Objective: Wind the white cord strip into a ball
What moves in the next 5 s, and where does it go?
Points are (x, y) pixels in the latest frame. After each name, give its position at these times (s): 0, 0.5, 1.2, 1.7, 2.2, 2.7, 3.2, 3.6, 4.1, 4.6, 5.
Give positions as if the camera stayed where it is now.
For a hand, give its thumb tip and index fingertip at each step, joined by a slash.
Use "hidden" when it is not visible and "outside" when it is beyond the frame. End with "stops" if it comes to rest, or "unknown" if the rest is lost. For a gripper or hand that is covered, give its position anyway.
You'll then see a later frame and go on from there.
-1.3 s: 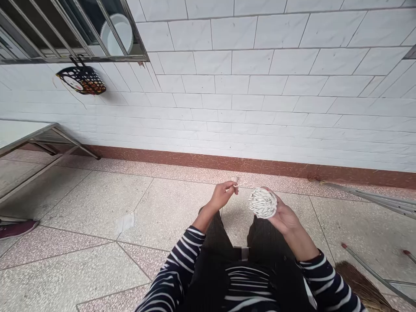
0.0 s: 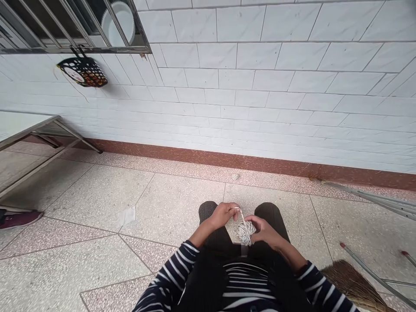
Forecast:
white cord ball: (246, 232) (251, 216) (263, 198) (243, 230) (255, 211) (249, 210) (251, 234) (250, 229) (250, 204) (250, 199) (258, 192)
left hand: (242, 209)/(237, 220) (244, 216)/(243, 226) (246, 233)/(240, 245) (240, 218)/(240, 220) (239, 217)/(237, 225) (242, 221)/(240, 225) (241, 225)/(245, 224) (240, 205)/(242, 209) (236, 175)/(238, 176) (239, 181)/(241, 181) (248, 199)/(247, 206)
right hand: (252, 238)/(245, 222) (259, 221)/(251, 202) (261, 203)/(264, 190) (250, 237)/(240, 221) (260, 221)/(259, 203) (248, 215)/(252, 205) (255, 235)/(247, 227) (260, 231)/(246, 217) (256, 203)/(248, 192) (256, 200)/(249, 189) (264, 197)/(255, 180)

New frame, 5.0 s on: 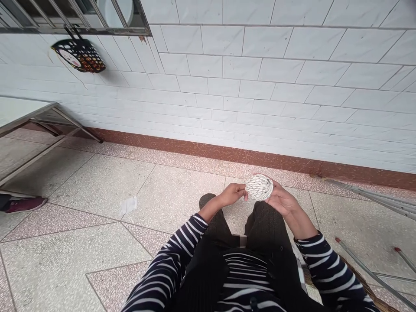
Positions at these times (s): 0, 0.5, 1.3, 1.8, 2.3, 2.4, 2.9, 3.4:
white cord ball: (259, 187) (262, 191) (247, 222) (254, 227) (254, 212) (258, 206) (262, 194) (255, 200)
left hand: (248, 193)/(248, 201) (250, 204)/(251, 210) (241, 219)/(237, 223) (243, 212)/(244, 218) (240, 210)/(239, 216) (241, 214)/(241, 220) (232, 198)/(237, 199) (239, 215)/(240, 218)
right hand: (266, 192)/(257, 175) (263, 197)/(261, 178) (249, 226)/(246, 216) (261, 233)/(251, 220) (259, 216)/(255, 201) (261, 210)/(258, 197) (267, 203)/(271, 183) (252, 204)/(257, 194)

